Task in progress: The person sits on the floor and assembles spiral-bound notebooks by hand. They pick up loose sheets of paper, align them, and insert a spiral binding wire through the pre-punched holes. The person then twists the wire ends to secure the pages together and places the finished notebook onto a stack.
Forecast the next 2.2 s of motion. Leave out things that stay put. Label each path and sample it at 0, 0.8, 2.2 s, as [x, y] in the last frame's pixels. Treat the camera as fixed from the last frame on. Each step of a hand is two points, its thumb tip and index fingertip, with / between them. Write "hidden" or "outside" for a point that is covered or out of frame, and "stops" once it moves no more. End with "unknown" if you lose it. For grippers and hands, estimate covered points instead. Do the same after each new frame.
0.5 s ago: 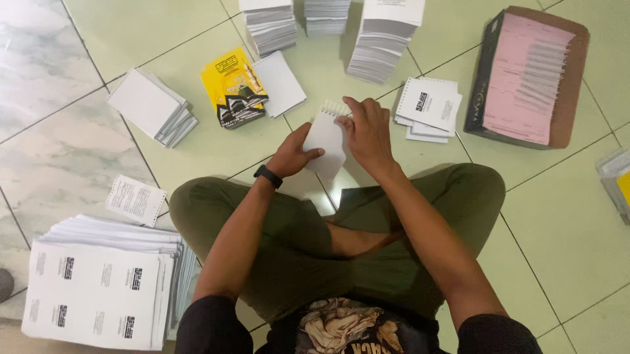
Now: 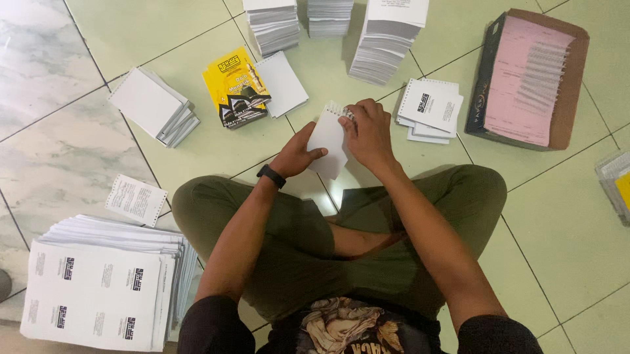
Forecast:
small white punched notebook: [329, 146] [336, 152] [342, 170]
white spiral binding wire: [341, 113] [352, 123] [364, 145]
left hand: [330, 147]/[325, 133] [335, 160]/[334, 141] [337, 176]/[345, 147]
right hand: [342, 115]/[348, 111] [346, 130]/[351, 124] [355, 145]/[358, 141]

